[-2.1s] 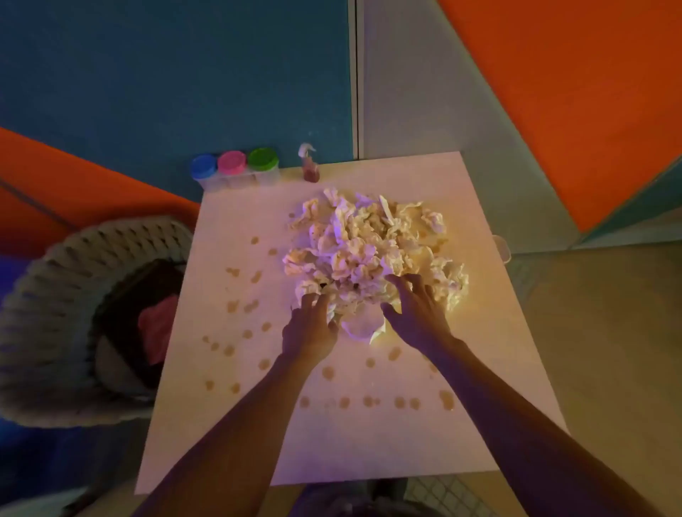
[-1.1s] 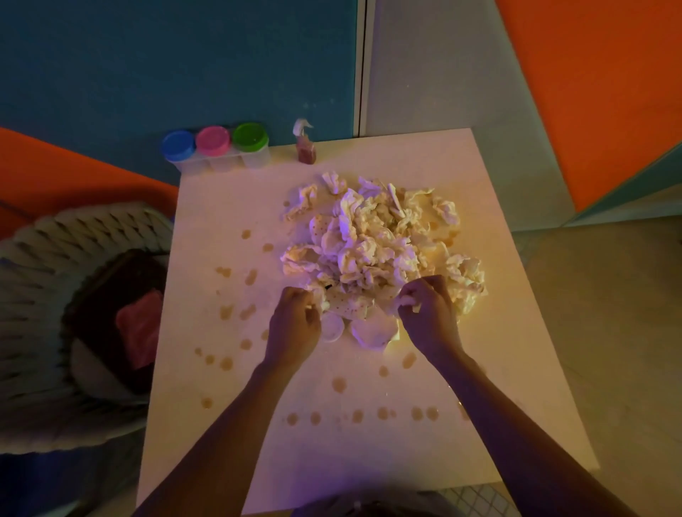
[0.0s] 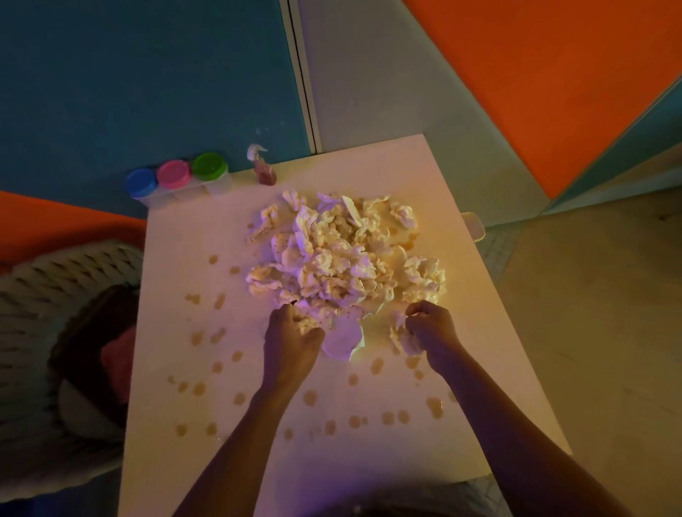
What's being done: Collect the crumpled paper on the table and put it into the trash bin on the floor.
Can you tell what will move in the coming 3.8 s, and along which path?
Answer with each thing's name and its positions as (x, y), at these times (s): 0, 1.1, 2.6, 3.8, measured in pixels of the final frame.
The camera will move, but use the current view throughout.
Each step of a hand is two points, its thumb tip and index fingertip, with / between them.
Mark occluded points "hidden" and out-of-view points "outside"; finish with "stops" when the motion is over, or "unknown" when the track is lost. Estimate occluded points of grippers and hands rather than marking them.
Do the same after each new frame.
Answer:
small wad of crumpled white paper: (306, 321) hidden hidden (413, 320)
bunch of crumpled white paper: (405, 335) (454, 314) (411, 303) (453, 337)
left hand: (315, 334)/(302, 322) (388, 299)/(378, 289) (396, 339)/(391, 327) (408, 336)/(416, 319)
right hand: (417, 329)/(407, 318) (470, 297)/(455, 311) (428, 308)/(424, 286) (434, 322)/(455, 337)

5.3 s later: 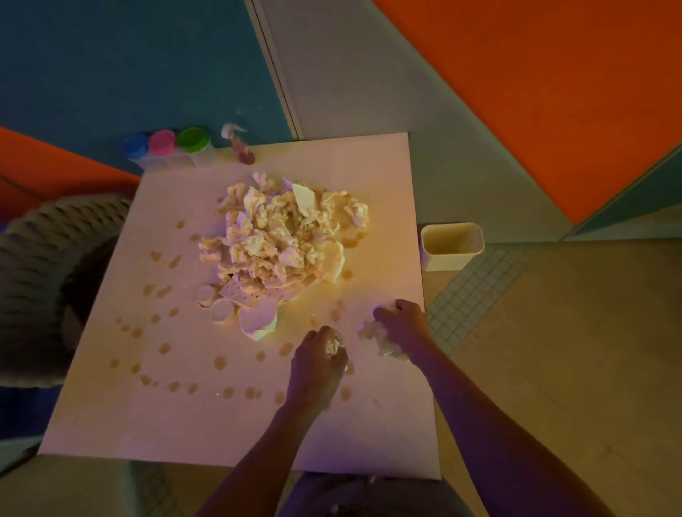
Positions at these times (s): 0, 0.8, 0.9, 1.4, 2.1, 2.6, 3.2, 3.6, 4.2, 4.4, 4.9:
small wad of crumpled white paper: (334, 345) (375, 355) (390, 355) (510, 357) (540, 292) (517, 222) (493, 210) (471, 225) (442, 240) (439, 243) (440, 251)
bunch of crumpled white paper: (383, 334) (432, 363) (457, 361) (601, 369) (610, 278) (575, 212) (548, 194) (508, 220) (471, 226) (461, 234) (453, 244)
left hand: (341, 353)/(340, 345) (380, 367)/(390, 360) (401, 366)/(409, 359) (545, 368)/(549, 361) (571, 289)/(575, 282) (539, 209)/(541, 203) (512, 199)/(509, 194) (486, 218)/(480, 212) (451, 244)/(444, 234) (445, 247)/(442, 238) (448, 254)/(441, 246)
right hand: (376, 313)/(383, 323) (428, 352)/(431, 361) (450, 353)/(455, 359) (605, 362)/(624, 363) (618, 265)/(630, 261) (578, 192)/(587, 189) (546, 178)/(554, 173) (507, 204)/(507, 201) (464, 223)/(468, 229) (456, 234)/(459, 237) (450, 244)/(457, 240)

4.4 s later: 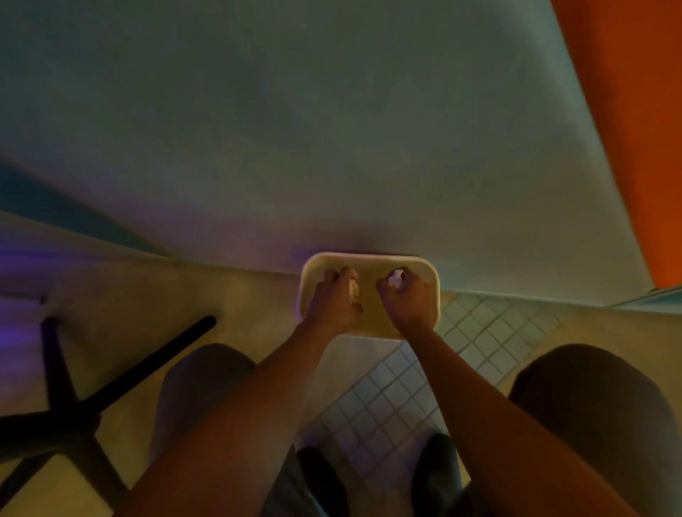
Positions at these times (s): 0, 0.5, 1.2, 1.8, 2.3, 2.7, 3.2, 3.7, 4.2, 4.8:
small wad of crumpled white paper: (354, 289) (359, 304) (352, 307) (352, 307) (352, 307) (352, 307) hidden hidden hidden hidden
bunch of crumpled white paper: (396, 280) (381, 296) (374, 308) (374, 308) (374, 308) (374, 308) hidden hidden hidden hidden
left hand: (354, 307)/(353, 282) (362, 320)/(355, 298) (362, 317)/(357, 284) unknown
right hand: (380, 283)/(386, 289) (365, 301)/(391, 289) (390, 282)/(396, 274) unknown

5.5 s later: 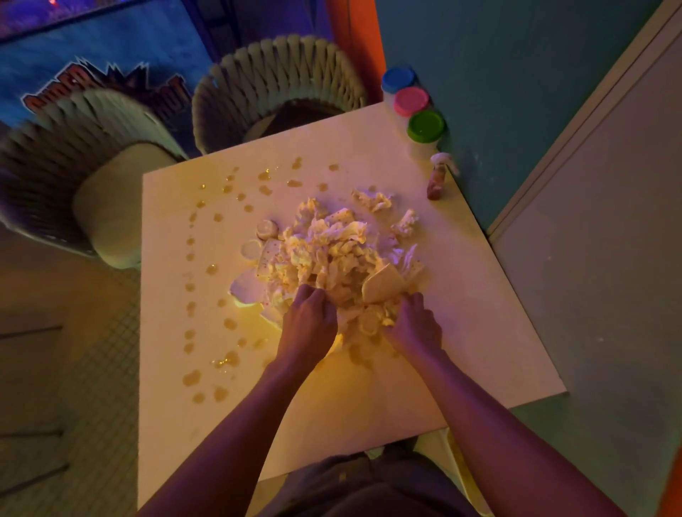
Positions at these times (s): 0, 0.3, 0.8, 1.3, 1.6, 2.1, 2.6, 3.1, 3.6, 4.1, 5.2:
handful of crumpled white paper: (315, 290) (330, 297) (338, 301) (303, 315) (274, 317) (277, 296) (243, 302) (244, 307) (264, 292) (244, 300) (272, 289)
large bunch of crumpled white paper: (391, 313) (390, 322) (382, 326) (370, 328) (364, 334) (357, 312) (318, 298) (318, 297) (328, 291) (341, 295) (370, 305)
left hand: (328, 301)/(330, 308) (354, 329)/(344, 312) (346, 323)/(352, 311) (313, 314)/(307, 329) (278, 314)/(273, 323) (281, 301)/(276, 300) (245, 315)/(250, 297) (259, 314)/(252, 315) (269, 296)/(265, 297) (250, 308)/(254, 293) (285, 296)/(276, 297)
right hand: (385, 326)/(400, 302) (393, 330)/(401, 313) (389, 317)/(395, 320) (348, 336)/(382, 321) (360, 345)/(375, 325) (356, 318)/(361, 312) (307, 302)/(317, 291) (292, 302)/(333, 279) (313, 292)/(321, 284) (334, 285)/(333, 278) (371, 301)/(386, 292)

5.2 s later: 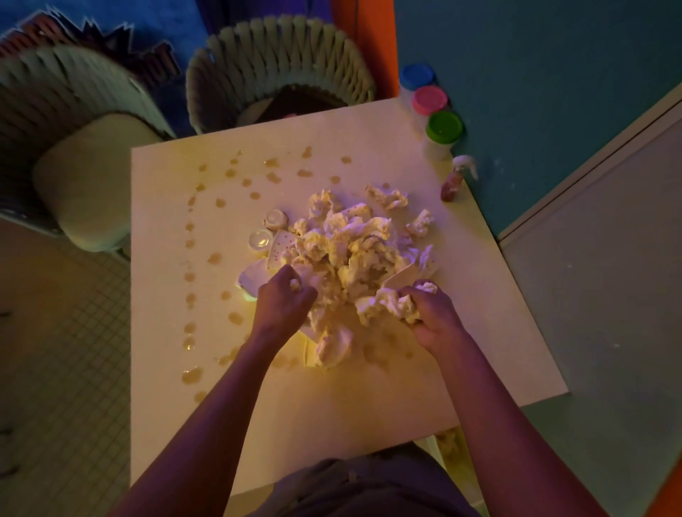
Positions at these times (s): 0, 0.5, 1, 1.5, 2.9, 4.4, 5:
handful of crumpled white paper: (296, 284) (356, 310) (376, 298) (384, 306) (338, 346) (371, 331) (493, 485)
large bunch of crumpled white paper: (392, 304) (403, 301) (429, 300) (424, 314) (410, 344) (422, 350) outside
left hand: (308, 292)/(300, 292) (368, 326)/(364, 296) (389, 303)/(382, 302) (398, 308)/(395, 306) (333, 361)/(328, 336) (374, 324)/(386, 323) (523, 490)/(499, 480)
right hand: (396, 300)/(416, 292) (400, 296)/(425, 296) (419, 289)/(428, 277) (413, 292)/(405, 296) (407, 342)/(394, 322) (420, 347)/(425, 339) outside

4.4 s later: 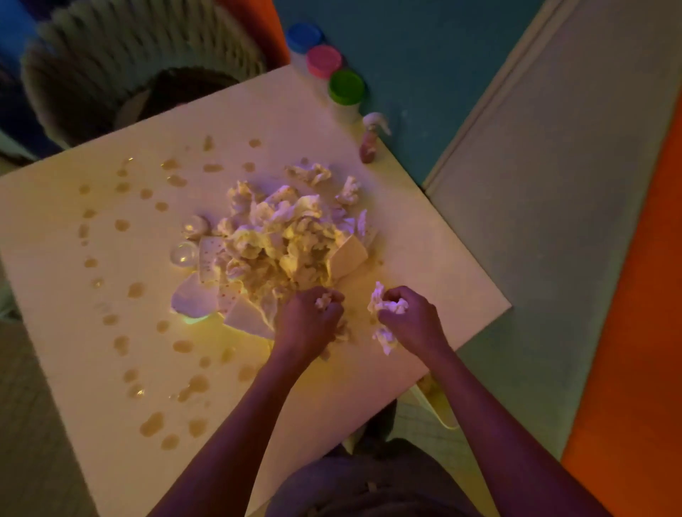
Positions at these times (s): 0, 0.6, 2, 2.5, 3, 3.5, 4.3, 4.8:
handful of crumpled white paper: (331, 314) (469, 410) (471, 422) (449, 386) (433, 380) stops
large bunch of crumpled white paper: (385, 316) (538, 447) (493, 467) (455, 409) (438, 390) (435, 390) (440, 397) (440, 397)
left hand: (333, 307)/(344, 302) (499, 409)/(478, 408) (483, 426)/(482, 426) (456, 398)/(453, 385) (434, 383)/(433, 375) (423, 388)/(432, 370) (461, 423)/(467, 398) (496, 447)/(482, 401)
right hand: (382, 313)/(384, 305) (530, 434)/(531, 423) (497, 455)/(499, 453) (461, 407)/(459, 404) (435, 390)/(438, 386) (437, 391)/(443, 388) (480, 426)/(484, 415) (512, 444)/(513, 420)

